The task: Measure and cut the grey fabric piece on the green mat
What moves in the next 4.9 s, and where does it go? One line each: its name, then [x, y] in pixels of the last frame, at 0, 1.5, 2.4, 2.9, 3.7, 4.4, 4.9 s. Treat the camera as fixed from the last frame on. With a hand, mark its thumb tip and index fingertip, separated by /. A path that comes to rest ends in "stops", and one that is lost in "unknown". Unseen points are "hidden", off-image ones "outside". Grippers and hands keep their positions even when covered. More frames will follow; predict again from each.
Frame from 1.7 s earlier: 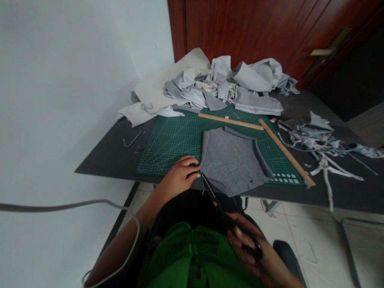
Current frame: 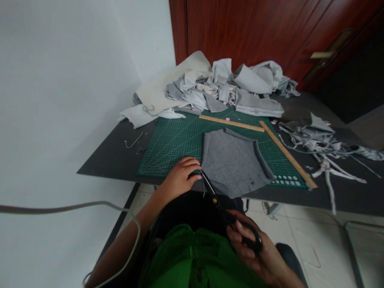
large black scissors: [227, 216] [224, 212] [225, 215] [231, 221] [245, 225] [233, 224] [234, 225]
left hand: [201, 176]/[203, 171] [199, 176]/[206, 163] [197, 167]/[203, 165] [192, 171]/[201, 169] [196, 182]/[204, 181] [198, 185]/[203, 182] [199, 185]/[205, 177]
right hand: [238, 222]/[225, 215] [234, 219]/[224, 213] [234, 222]/[224, 212] [243, 233]/[231, 219] [260, 238]/[247, 222] [241, 235]/[232, 222] [244, 237]/[234, 223]

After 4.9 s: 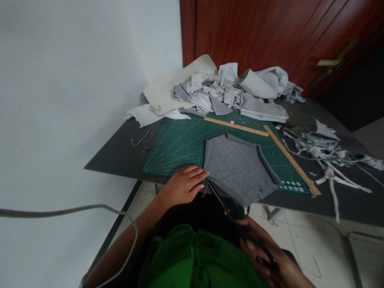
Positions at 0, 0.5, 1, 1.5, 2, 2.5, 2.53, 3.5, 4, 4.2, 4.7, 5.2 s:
large black scissors: [237, 226] [235, 224] [237, 224] [236, 222] [235, 221] [236, 222] [236, 222] [236, 222] [236, 220] [235, 219] [236, 219] [231, 217]
right hand: [247, 239]/[236, 225] [243, 234]/[234, 225] [246, 232]/[235, 223] [245, 230]/[235, 222] [241, 233]/[234, 221] [242, 233]/[235, 221] [242, 233]/[235, 222] [242, 234]/[234, 222] [244, 230]/[235, 221] [244, 227]/[234, 218] [249, 226]/[236, 219] [238, 226]/[230, 216]

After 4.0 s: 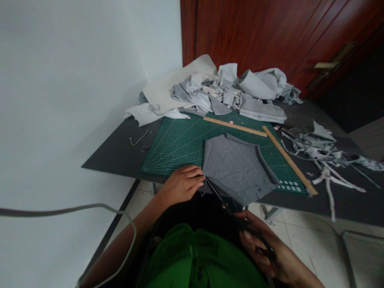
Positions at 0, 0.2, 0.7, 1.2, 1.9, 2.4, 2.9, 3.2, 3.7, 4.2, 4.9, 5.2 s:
left hand: [203, 184]/[207, 182] [203, 183]/[206, 181] [202, 182]/[207, 179] [202, 182]/[207, 180] [201, 182]/[205, 180] [201, 182]/[205, 180] [201, 182]/[205, 180] [201, 182]/[205, 181] [203, 182]/[207, 174] [204, 187]/[204, 170] [202, 184]/[202, 174] [202, 184]/[202, 173]
right hand: [243, 229]/[234, 220] [242, 227]/[233, 217] [248, 226]/[235, 218] [237, 225]/[229, 216] [232, 227]/[228, 216] [234, 227]/[229, 216] [234, 227]/[229, 216] [235, 227]/[229, 216] [233, 227]/[228, 216] [233, 230]/[228, 218] [237, 223]/[229, 214] [236, 225]/[229, 216]

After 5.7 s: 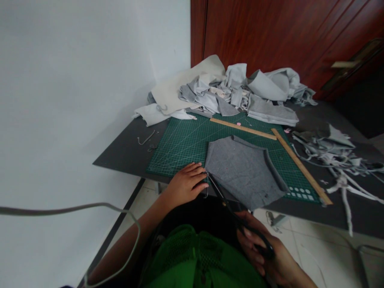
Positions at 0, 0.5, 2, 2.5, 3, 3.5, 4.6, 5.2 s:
right hand: [244, 228]/[234, 220] [245, 231]/[234, 223] [232, 226]/[228, 214] [234, 227]/[228, 216] [235, 226]/[229, 216] [234, 226]/[230, 216] [238, 223]/[231, 216] [240, 219]/[231, 212]

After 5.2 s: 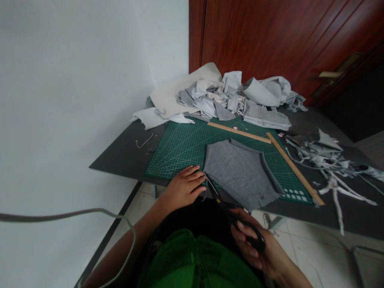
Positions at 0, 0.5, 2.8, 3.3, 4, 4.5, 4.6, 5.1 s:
large black scissors: [230, 215] [229, 216] [258, 244] [244, 246] [238, 234] [232, 231] [232, 231] [228, 232]
left hand: [205, 189]/[207, 180] [206, 183]/[208, 166] [211, 188]/[208, 189] [208, 186]/[204, 188] [204, 191]/[207, 185] [205, 195]/[203, 186] stops
right hand: [238, 221]/[230, 215] [235, 222]/[228, 215] [276, 281]/[254, 248] [256, 268]/[241, 245] [247, 250]/[236, 234] [241, 244]/[229, 231] [240, 243]/[229, 230] [235, 244]/[226, 232]

